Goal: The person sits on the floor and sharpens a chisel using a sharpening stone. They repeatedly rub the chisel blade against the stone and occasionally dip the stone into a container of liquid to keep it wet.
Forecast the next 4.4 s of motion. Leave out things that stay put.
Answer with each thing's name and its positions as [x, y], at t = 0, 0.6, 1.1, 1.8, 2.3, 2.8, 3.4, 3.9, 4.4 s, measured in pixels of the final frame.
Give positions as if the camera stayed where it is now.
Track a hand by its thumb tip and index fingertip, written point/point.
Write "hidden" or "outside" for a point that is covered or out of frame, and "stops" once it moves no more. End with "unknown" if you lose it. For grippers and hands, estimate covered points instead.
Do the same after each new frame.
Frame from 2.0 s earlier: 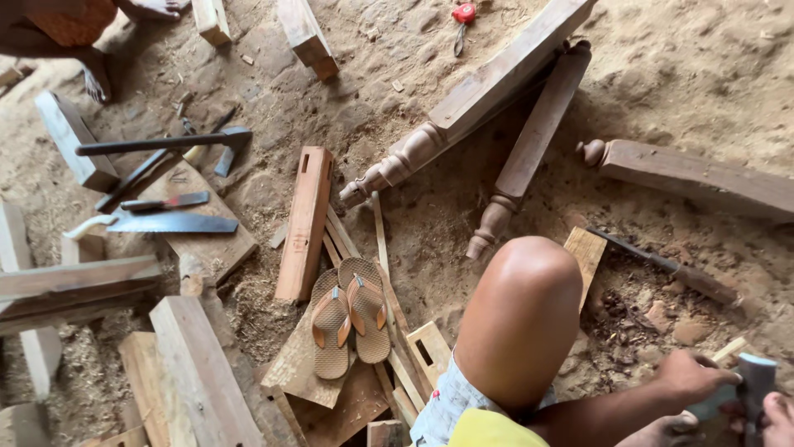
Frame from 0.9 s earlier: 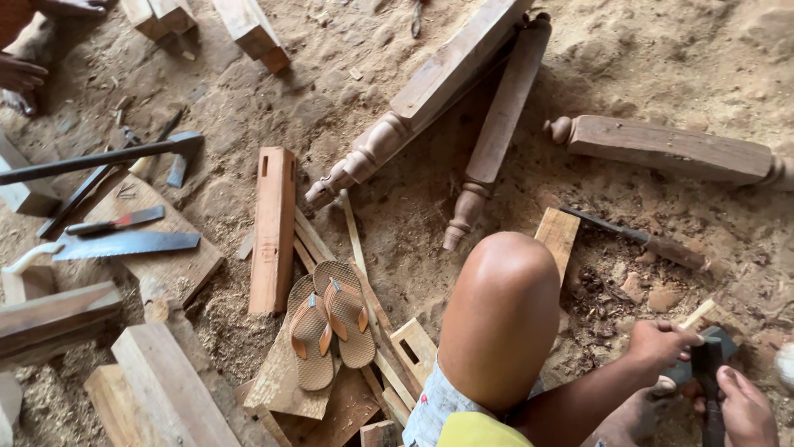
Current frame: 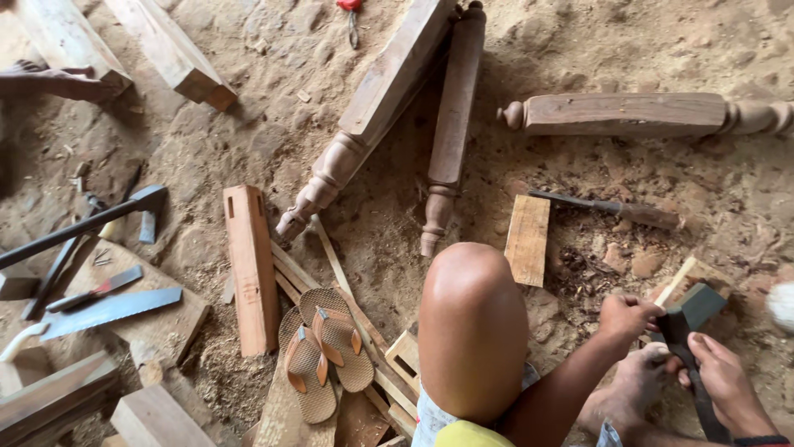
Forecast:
wide dark metal chisel: [693, 374] [681, 365] [693, 390] [711, 411] [717, 418] [692, 406] [681, 368] [689, 332] [692, 325]
left hand: [677, 299]/[673, 302] [674, 309]/[661, 309] [677, 318]/[664, 319] [685, 335]/[674, 326] [692, 339]/[674, 336] [675, 334]/[667, 327] [673, 326]/[660, 315] [687, 313]/[676, 304] [690, 308]/[678, 299]
right hand: [693, 334]/[675, 342] [679, 332]/[662, 340] [692, 349]/[676, 361] [705, 367]/[690, 379] [713, 371]/[696, 380] [688, 369]/[673, 379] [676, 339]/[662, 346] [689, 316]/[676, 320] [689, 315]/[676, 319]

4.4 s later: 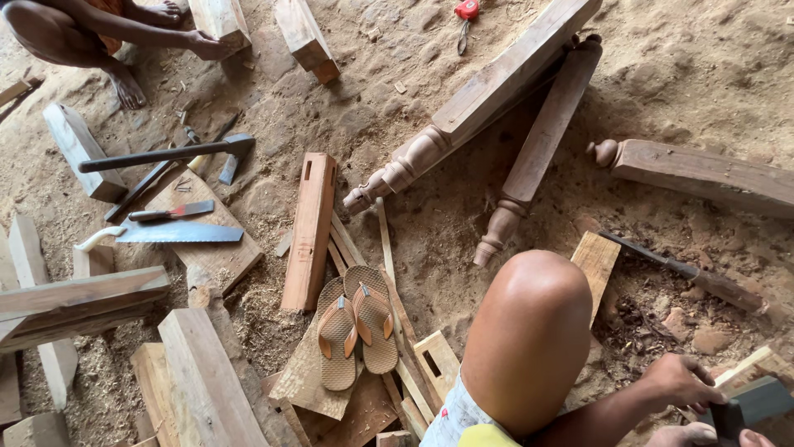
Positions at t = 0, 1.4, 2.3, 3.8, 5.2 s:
wide dark metal chisel: [728, 426] [708, 423] [682, 424] outside outside
left hand: [730, 402]/[719, 389] [719, 395]/[698, 382] [696, 391]/[681, 386] [712, 401]/[706, 379] [729, 419]/[692, 419]
right hand: [727, 413]/[710, 414] [719, 411]/[700, 413] [694, 411]/[673, 419] [734, 427]/[716, 432] outside

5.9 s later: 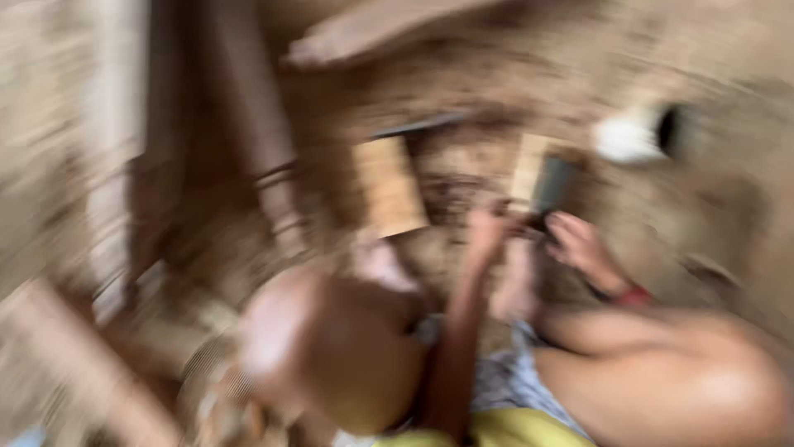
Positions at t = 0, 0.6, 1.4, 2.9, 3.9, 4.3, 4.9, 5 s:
wide dark metal chisel: [564, 248] [566, 260] [718, 172] [682, 128] [566, 224] [580, 247] [590, 268] [591, 268]
left hand: [526, 208]/[516, 191] [526, 217]/[514, 207] [502, 233]/[482, 211] unknown
right hand: [544, 239]/[538, 221] [550, 231]/[544, 236] [683, 152]/[677, 140] [657, 87]/[650, 87] [554, 223]/[552, 222] [568, 240]/[564, 239] [576, 262]/[574, 261] [575, 262]/[574, 262]

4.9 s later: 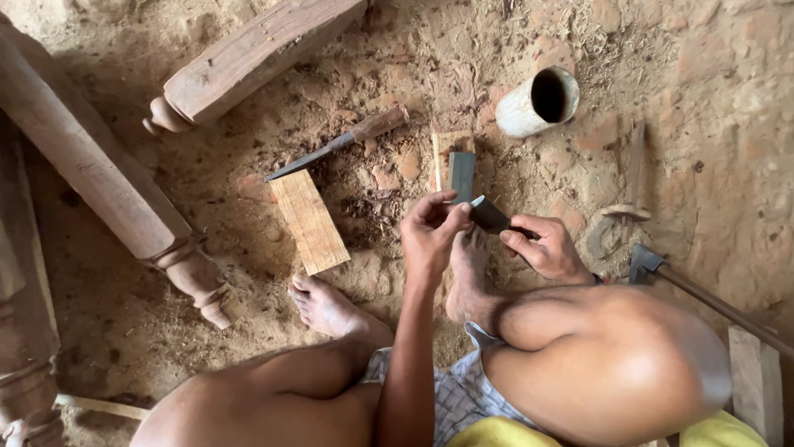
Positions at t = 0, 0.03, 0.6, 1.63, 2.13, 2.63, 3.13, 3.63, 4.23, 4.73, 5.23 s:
wide dark metal chisel: [520, 237] [520, 237] [511, 240] [494, 216] [487, 197] [480, 175] [556, 177] [563, 186] [565, 192] [570, 194] [585, 198]
left hand: [463, 207]/[454, 195] [461, 207]/[454, 196] [456, 202]/[449, 190] [454, 190]/[443, 177] [411, 174]/[405, 160] [441, 177]/[437, 165] [457, 196]/[457, 169] [471, 209]/[465, 175] [479, 231]/[474, 188] [475, 238]/[469, 189] [444, 237]/[431, 217]
right hand: [506, 235]/[505, 234] [505, 236]/[505, 235] [501, 234]/[499, 232] [489, 216]/[476, 208] unknown

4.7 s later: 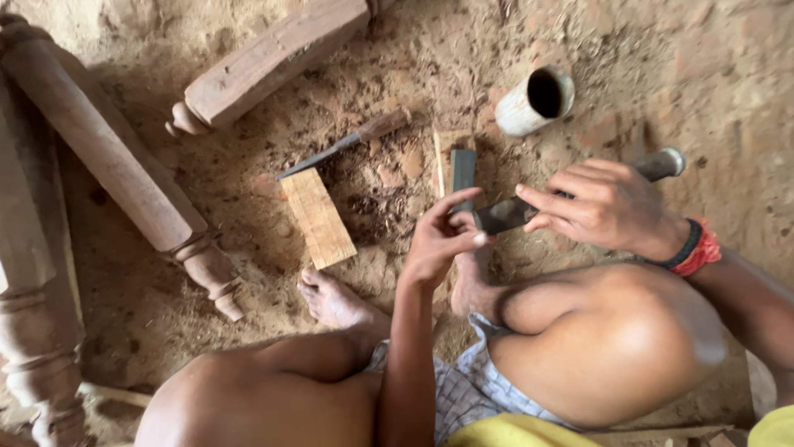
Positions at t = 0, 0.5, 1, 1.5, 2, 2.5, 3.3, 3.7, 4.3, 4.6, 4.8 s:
wide dark metal chisel: [574, 192] [591, 196] [551, 246] [524, 275] [515, 230] hidden hidden hidden hidden hidden hidden
grey-green sharpening stone: [463, 176] [463, 176] [462, 198] [454, 198] [448, 185] [448, 183] [447, 179] [431, 179] stops
left hand: [482, 240]/[475, 193] [452, 243]/[438, 223] [474, 239]/[444, 209] [448, 232]/[428, 204] [474, 229]/[446, 194] [430, 185]/[409, 177] [456, 187]/[429, 160] [465, 202]/[411, 167] [444, 194]/[410, 162] stops
right hand: [535, 228]/[523, 191] [563, 219]/[549, 181] [537, 232]/[533, 241] [522, 256]/[515, 264] [487, 230]/[484, 224] [422, 213]/[421, 209] [458, 212]/[425, 201] [432, 216]/[411, 214] [434, 202]/[419, 199] [452, 209]/[424, 202] [436, 208]/[423, 206]

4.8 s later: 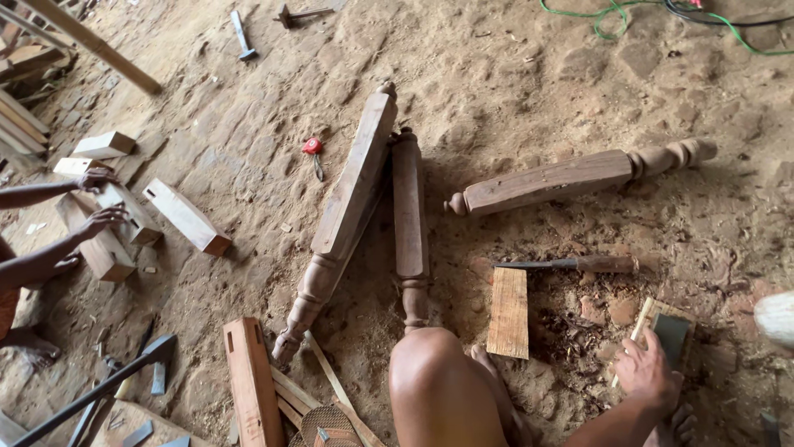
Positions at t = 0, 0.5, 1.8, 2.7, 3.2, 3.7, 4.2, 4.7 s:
grey-green sharpening stone: [669, 340] [669, 362] [667, 376] [663, 351] [671, 345] [685, 353] stops
left hand: [679, 376]/[638, 317] [680, 397]/[643, 344] [689, 417]/[632, 363] [719, 359]/[698, 347] [727, 367]/[702, 355] [687, 380]/[674, 367] [712, 400]/[700, 392] [697, 402]/[697, 388]
right hand: [655, 383]/[638, 373] outside [676, 314]/[678, 313] [672, 395]/[681, 383] [668, 395]/[681, 379] outside/[787, 442] outside/[751, 441] outside/[773, 442]

